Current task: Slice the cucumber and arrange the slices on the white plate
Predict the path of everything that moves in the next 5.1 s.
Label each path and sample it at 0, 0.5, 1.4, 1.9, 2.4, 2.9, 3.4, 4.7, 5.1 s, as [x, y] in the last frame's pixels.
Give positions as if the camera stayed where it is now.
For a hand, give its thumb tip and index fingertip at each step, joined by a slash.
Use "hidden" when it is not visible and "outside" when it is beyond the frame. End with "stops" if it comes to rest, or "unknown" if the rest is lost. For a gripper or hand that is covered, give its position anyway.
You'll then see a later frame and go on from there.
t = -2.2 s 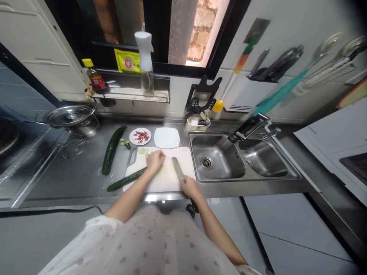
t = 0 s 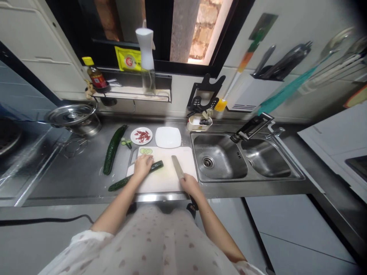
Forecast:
kitchen knife with black handle: [181, 173] [171, 168] [167, 167] [166, 165] [164, 163] [167, 169] [164, 164] stops
left hand: [152, 159]/[153, 158] [159, 164]/[159, 163] [160, 165]/[162, 162] stops
right hand: [183, 178]/[182, 179] [173, 173]/[172, 174] [170, 172]/[169, 171] [168, 170]/[168, 168] [167, 167]/[166, 166] [170, 174]/[169, 174] [166, 167]/[165, 166] [168, 172]/[167, 171] [167, 171]/[166, 170]

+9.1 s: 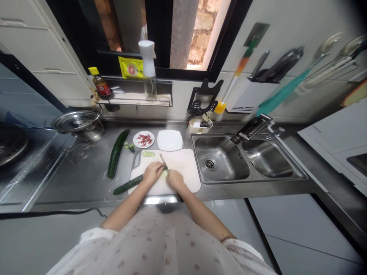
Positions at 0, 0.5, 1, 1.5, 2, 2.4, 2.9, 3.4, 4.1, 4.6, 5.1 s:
kitchen knife with black handle: [167, 170] [166, 164] [166, 166] [169, 174] [170, 174] [167, 168] [172, 175] [175, 171] [176, 174] [178, 176] [181, 175]
cucumber with a cut end: [139, 179] [139, 175] [139, 176] [140, 179] [141, 181] [143, 186] [142, 188] [142, 180] stops
thin cucumber slice: hidden hidden hidden hidden hidden hidden hidden [170, 168] [168, 168] [166, 162] [154, 155]
left hand: [163, 167]/[165, 166] [163, 167]/[165, 165] [163, 167]/[165, 166] [163, 167]/[165, 165] [163, 167]/[165, 166] [163, 167]/[165, 166] [163, 167]/[165, 165] [155, 164]/[157, 161] [170, 168]/[168, 166] [164, 162]/[164, 162] [151, 154]/[152, 153]
right hand: [170, 175]/[169, 174] [167, 169]/[167, 169] [169, 171]/[168, 171] [173, 180]/[171, 180] [173, 181]/[172, 180] [169, 173]/[168, 173] [175, 179]/[174, 180] [180, 176]/[178, 172] [179, 178]/[178, 171] [181, 180]/[180, 173] [186, 181]/[186, 174]

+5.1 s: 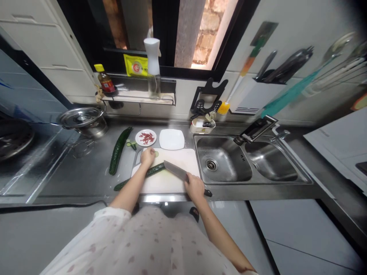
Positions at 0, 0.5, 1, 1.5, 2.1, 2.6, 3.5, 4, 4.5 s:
kitchen knife with black handle: [182, 175] [183, 175] [184, 174] [183, 175] [184, 171] [179, 168] [171, 168] [170, 167] [168, 164]
left hand: [153, 153]/[154, 151] [153, 152]/[154, 150] [153, 154]/[155, 153] [153, 153]/[156, 153] [155, 160]/[154, 158] [162, 165]/[162, 164] [164, 166]/[166, 164] stops
right hand: [187, 181]/[187, 173] [188, 181]/[187, 174] [188, 180]/[188, 174] [188, 180]/[187, 174] [187, 175]/[186, 175] [179, 170]/[178, 173] [172, 171]/[172, 171] [172, 171]/[172, 171] [170, 167]/[169, 167]

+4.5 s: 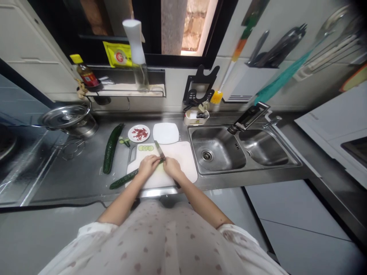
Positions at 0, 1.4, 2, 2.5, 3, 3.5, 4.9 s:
kitchen knife with black handle: [163, 158] [166, 163] [164, 161] [165, 165] [167, 169] [166, 165] [164, 163]
right hand: [165, 161]/[164, 161] [169, 169]/[168, 169] [167, 167]/[166, 166] [169, 170]/[168, 170] [171, 174]/[170, 174] [169, 171]/[167, 170] [168, 169]/[167, 168]

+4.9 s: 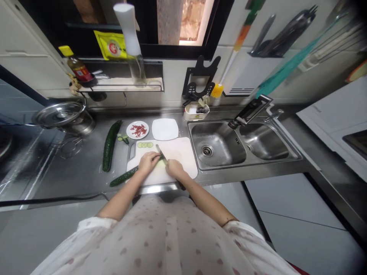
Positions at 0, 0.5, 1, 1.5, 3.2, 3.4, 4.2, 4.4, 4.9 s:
kitchen knife with black handle: [165, 160] [165, 160] [165, 161] hidden hidden [168, 169] [181, 177] [185, 174] [185, 172]
left hand: [159, 157]/[161, 155] [159, 157]/[161, 155] [159, 157]/[161, 155] [159, 157]/[161, 155] [159, 157]/[160, 155] [159, 157]/[160, 155] [160, 157]/[160, 154] [165, 159]/[165, 157] [167, 157]/[166, 158]

